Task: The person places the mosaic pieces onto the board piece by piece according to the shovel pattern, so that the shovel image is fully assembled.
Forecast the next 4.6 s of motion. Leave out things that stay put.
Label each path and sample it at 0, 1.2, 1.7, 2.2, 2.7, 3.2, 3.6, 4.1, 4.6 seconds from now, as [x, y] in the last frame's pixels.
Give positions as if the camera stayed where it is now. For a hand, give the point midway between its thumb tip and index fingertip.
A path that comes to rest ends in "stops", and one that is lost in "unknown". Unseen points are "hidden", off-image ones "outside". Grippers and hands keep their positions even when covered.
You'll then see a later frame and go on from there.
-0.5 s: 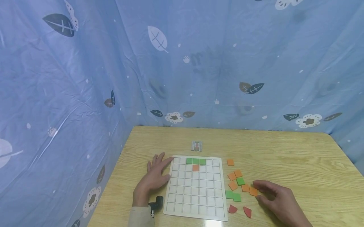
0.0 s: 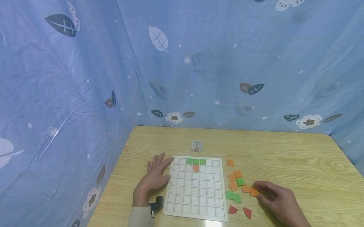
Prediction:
orange square tile: [254, 192] [246, 177] [237, 170] [227, 166] [211, 168] [202, 171] [196, 173] stops
right hand: [257, 193] [250, 176] [240, 170] [229, 166] [215, 167] [204, 169] [199, 173] stops

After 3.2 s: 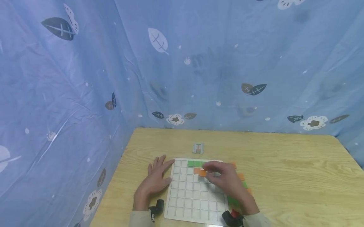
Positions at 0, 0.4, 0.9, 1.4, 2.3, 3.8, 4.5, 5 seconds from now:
orange square tile: [203, 173] [198, 175] stops
right hand: [206, 172] [201, 175] [199, 176] [198, 177] [203, 178] [252, 192] [251, 192] [256, 194]

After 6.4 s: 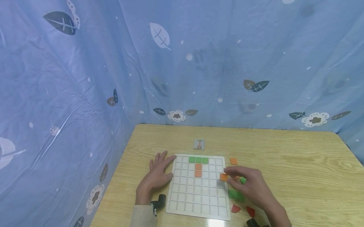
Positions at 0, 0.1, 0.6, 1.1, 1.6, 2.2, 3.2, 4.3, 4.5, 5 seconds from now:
orange square tile: [224, 177] [222, 177] [209, 178] [202, 181] [198, 181] stops
right hand: [227, 178] [225, 178] [212, 179] [204, 181] [201, 182] [201, 181] [215, 186] [249, 184] [248, 183] [247, 182]

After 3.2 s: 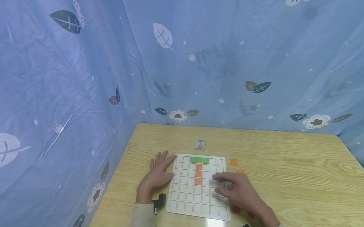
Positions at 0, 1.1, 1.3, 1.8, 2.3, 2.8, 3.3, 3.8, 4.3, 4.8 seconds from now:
green square tile: [245, 181] [245, 181] [245, 181] [245, 182] [245, 184] [246, 184] [236, 187] [218, 187] [200, 194] [191, 197]
right hand: [215, 186] [250, 185] [249, 183] [247, 183] [247, 184] [249, 185] [240, 188] [221, 190] [203, 195] [192, 197]

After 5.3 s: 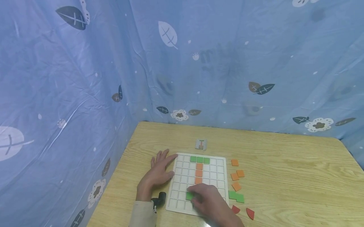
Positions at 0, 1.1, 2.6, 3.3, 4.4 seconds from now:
orange square tile: [240, 173] [240, 173] [240, 173] [241, 173] [240, 183]
right hand: [190, 198] [226, 193] [242, 173] [243, 174] [242, 184]

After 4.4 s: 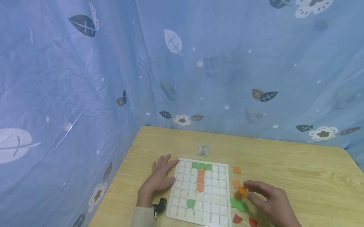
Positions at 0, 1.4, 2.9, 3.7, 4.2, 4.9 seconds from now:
orange square tile: [243, 190] [210, 187] [192, 194] stops
right hand: [245, 192] [213, 189] [192, 194] [204, 195] [226, 192] [245, 177]

